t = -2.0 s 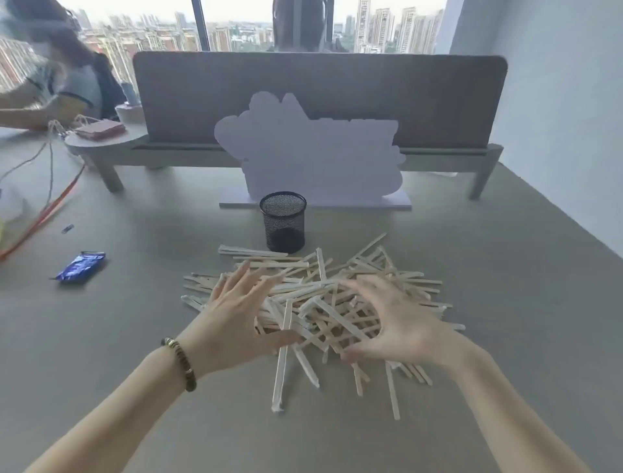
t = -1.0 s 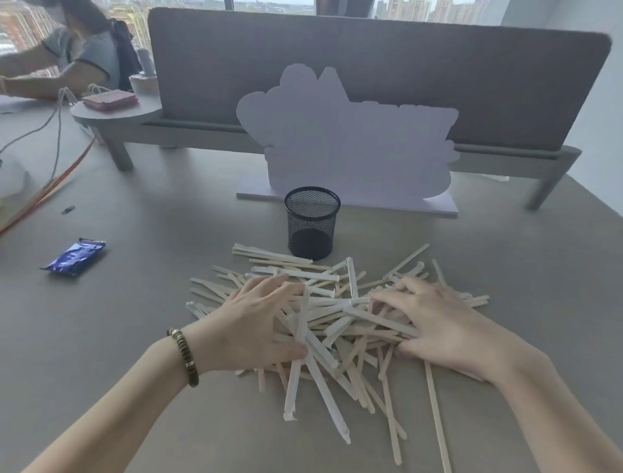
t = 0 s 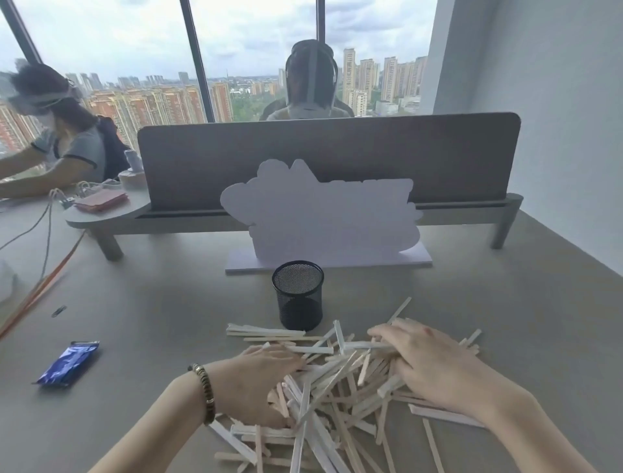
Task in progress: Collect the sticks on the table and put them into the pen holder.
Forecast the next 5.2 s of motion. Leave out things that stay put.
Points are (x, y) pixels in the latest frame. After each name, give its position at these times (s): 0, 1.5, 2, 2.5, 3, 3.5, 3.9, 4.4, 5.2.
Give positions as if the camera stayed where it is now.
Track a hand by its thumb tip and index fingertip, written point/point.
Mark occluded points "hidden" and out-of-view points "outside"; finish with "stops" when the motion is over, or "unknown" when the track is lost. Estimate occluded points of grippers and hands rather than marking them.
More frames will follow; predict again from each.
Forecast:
bunch of wooden and paper-wrapped sticks: (399, 356) (396, 278) (418, 274) (405, 282) (400, 290) (373, 356) (376, 357) (375, 357) (380, 354)
bunch of wooden and paper-wrapped sticks: (282, 375) (300, 340) (303, 302) (265, 284) (272, 328) (287, 348) (266, 333) (283, 356) (260, 350)
left hand: (289, 412)/(312, 353) (287, 353)/(289, 355) (315, 318)/(291, 336) (290, 292)/(266, 332) (298, 303)/(282, 332) (312, 332)/(303, 334) (296, 303)/(270, 338) (307, 334)/(286, 362) (290, 316)/(267, 345)
right hand: (393, 348)/(362, 324) (374, 282)/(391, 317) (388, 271)/(409, 322) (378, 277)/(403, 321) (374, 272)/(379, 316) (359, 297)/(366, 327) (356, 302)/(367, 340) (346, 311)/(364, 345) (367, 299)/(376, 343)

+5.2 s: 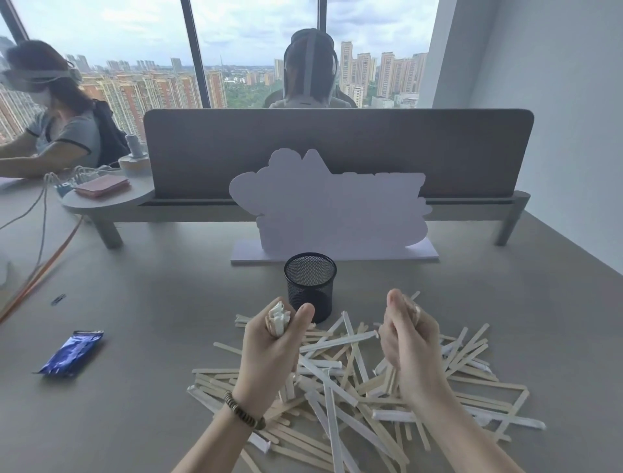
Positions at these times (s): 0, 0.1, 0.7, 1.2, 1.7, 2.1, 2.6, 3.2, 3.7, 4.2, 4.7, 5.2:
bunch of wooden and paper-wrapped sticks: (401, 346) (396, 346) (375, 347) (374, 348) (373, 322) (362, 259) (329, 255) (321, 262) stops
bunch of wooden and paper-wrapped sticks: (280, 341) (278, 340) (278, 349) (274, 351) (275, 349) (279, 347) (280, 345) (236, 301) (265, 221) (290, 249) (301, 266) (302, 263)
left hand: (312, 307)/(286, 337) (308, 309)/(285, 334) (287, 325)/(286, 342) (281, 327)/(283, 341) (286, 337)/(278, 343) (282, 339)/(284, 344) (274, 337)/(275, 341) (232, 293)/(235, 297) (257, 209)/(264, 213) (288, 240)/(287, 243) (276, 233)/(271, 195) (302, 244)/(290, 214)
right hand: (390, 291)/(397, 335) (393, 298)/(378, 324) (369, 323)/(362, 342) (364, 331)/(365, 343) (372, 300)/(375, 312) (365, 236)/(365, 247) (326, 234)/(331, 240) (351, 237)/(348, 241) (375, 263)/(370, 271) (391, 267)/(385, 274) (388, 269)/(382, 278) (381, 272)/(375, 279)

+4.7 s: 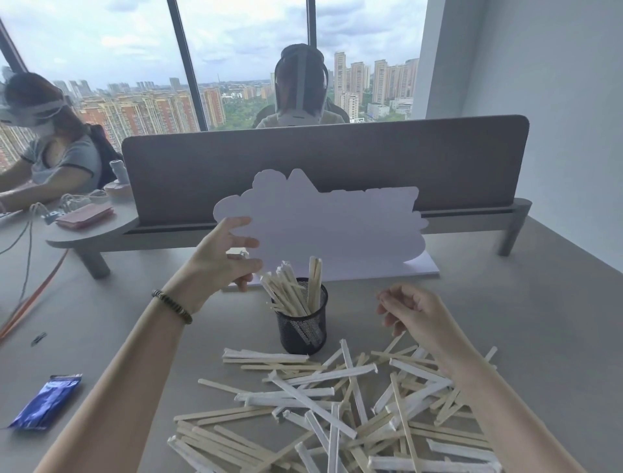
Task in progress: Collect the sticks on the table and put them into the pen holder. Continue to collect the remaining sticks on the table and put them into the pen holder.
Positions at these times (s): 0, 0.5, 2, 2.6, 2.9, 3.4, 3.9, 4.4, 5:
bunch of wooden and paper-wrapped sticks: hidden hidden hidden hidden (382, 395) (374, 390) (360, 350) (373, 318) (425, 321)
bunch of wooden and paper-wrapped sticks: hidden hidden hidden hidden (272, 391) (264, 385) (278, 347) (267, 334) (265, 322)
left hand: (260, 262)/(254, 221) (287, 273)/(275, 240) (273, 270)/(287, 273) (276, 426)/(287, 359) (282, 395)/(284, 381) (272, 383)/(275, 379) (266, 356)/(270, 366) (259, 361)/(254, 372) (287, 316)/(268, 361)
right hand: (382, 295)/(377, 304) (375, 299)/(370, 306) (368, 308)/(363, 318) outside/(333, 373) (363, 432)/(348, 381) (366, 396)/(342, 364) (370, 354)/(349, 347) (356, 331)/(390, 358) (410, 289)/(422, 352)

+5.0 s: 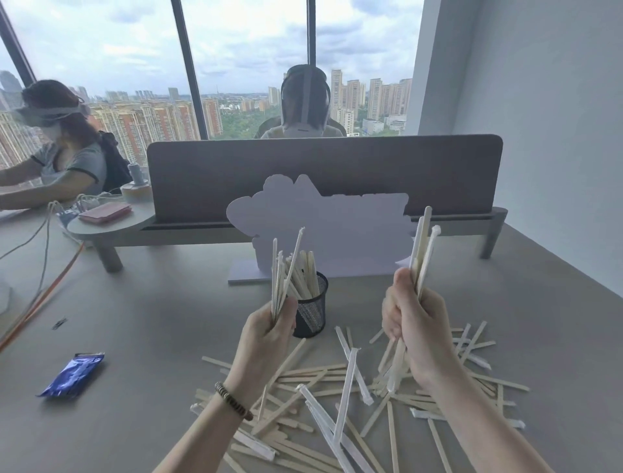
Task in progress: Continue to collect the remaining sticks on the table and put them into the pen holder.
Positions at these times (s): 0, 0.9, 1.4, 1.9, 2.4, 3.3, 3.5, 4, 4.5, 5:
bunch of wooden and paper-wrapped sticks: (411, 293) (381, 353) (383, 355) (383, 348) (366, 350) (327, 251) (320, 264) (321, 275) stops
bunch of wooden and paper-wrapped sticks: (279, 297) (284, 347) (286, 348) (282, 343) (282, 351) (245, 300) (246, 285) (262, 267) (279, 278) (286, 280)
left hand: (298, 292)/(281, 330) (313, 320)/(297, 358) (309, 319)/(313, 349) (291, 317)/(300, 314) (285, 325)/(278, 342) (233, 278)/(233, 286) (230, 264)/(229, 272) (246, 245)/(246, 256) (277, 262)/(267, 279) (291, 277)/(287, 286)
right hand: (399, 268)/(409, 318) (356, 306)/(375, 337) (354, 311)/(376, 340) (381, 311)/(372, 328) (363, 316)/(363, 336) (329, 228)/(329, 239) (316, 249)/(322, 260) (311, 271)/(320, 279) (338, 273)/(334, 281) (340, 292)/(335, 299)

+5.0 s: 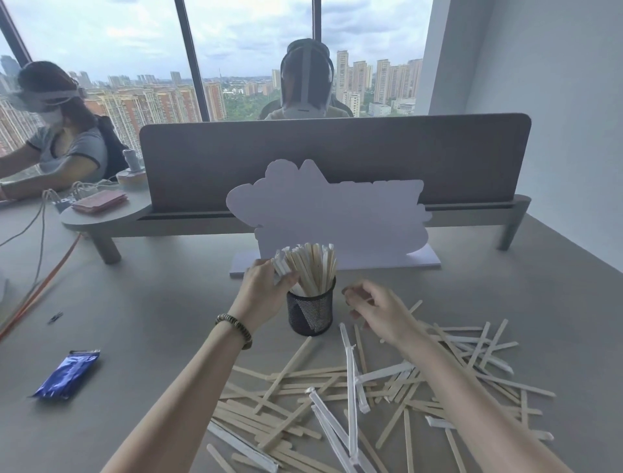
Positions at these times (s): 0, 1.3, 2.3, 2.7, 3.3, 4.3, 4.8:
bunch of wooden and paper-wrapped sticks: hidden (384, 385) (394, 375) (382, 350) (401, 327) (415, 327) (440, 326)
bunch of wooden sticks: hidden (293, 381) (282, 375) (286, 355) (294, 340) (264, 322) (275, 329)
left hand: (296, 272)/(291, 282) (302, 432)/(312, 372) (306, 378)/(304, 371) (297, 359)/(293, 357) (323, 347)/(288, 356) (283, 298)/(264, 342) (297, 305)/(276, 346)
right hand: (348, 288)/(343, 296) (355, 402)/(360, 344) (406, 376)/(366, 363) (379, 349)/(377, 362) (372, 325)/(408, 348) (389, 314)/(414, 339) (415, 291)/(447, 338)

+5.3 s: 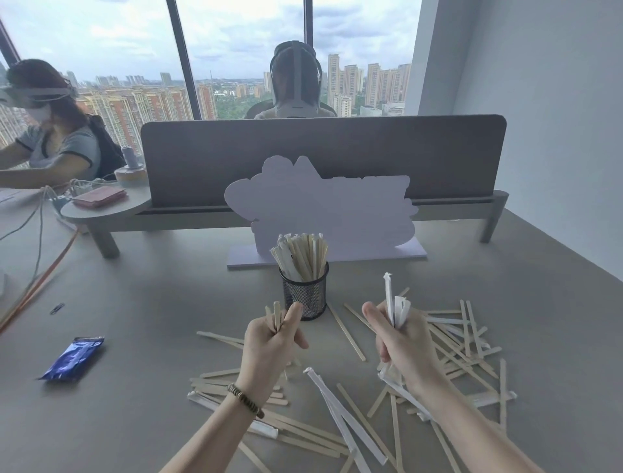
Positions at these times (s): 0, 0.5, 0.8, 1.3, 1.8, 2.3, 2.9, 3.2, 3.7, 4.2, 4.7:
bunch of wooden and paper-wrapped sticks: (396, 332) (398, 335) (397, 332) (413, 323) (425, 369) (416, 367) (411, 361) (411, 362) (410, 355) (412, 336) (420, 335)
bunch of wooden sticks: (277, 336) (280, 337) (285, 334) (275, 340) (251, 384) (271, 378) (261, 374) (260, 372) (264, 372) (278, 348) (287, 337)
left hand: (298, 302)/(300, 347) (302, 304)/(300, 336) (303, 309)/(307, 336) (317, 344)/(306, 330) (284, 442)/(290, 377) (283, 385)/(280, 368) (287, 374)/(293, 368) (286, 371)/(292, 368) (289, 378)/(288, 372) (313, 345)/(285, 348) (309, 334)/(288, 338)
right hand: (366, 303)/(382, 334) (371, 296)/(385, 334) (367, 301)/(387, 329) (368, 316)/(385, 319) (408, 427)/(368, 341) (393, 380)/(394, 358) (388, 365)/(404, 363) (388, 368)/(401, 364) (379, 346)/(394, 350) (369, 311)/(401, 335) (390, 296)/(402, 331)

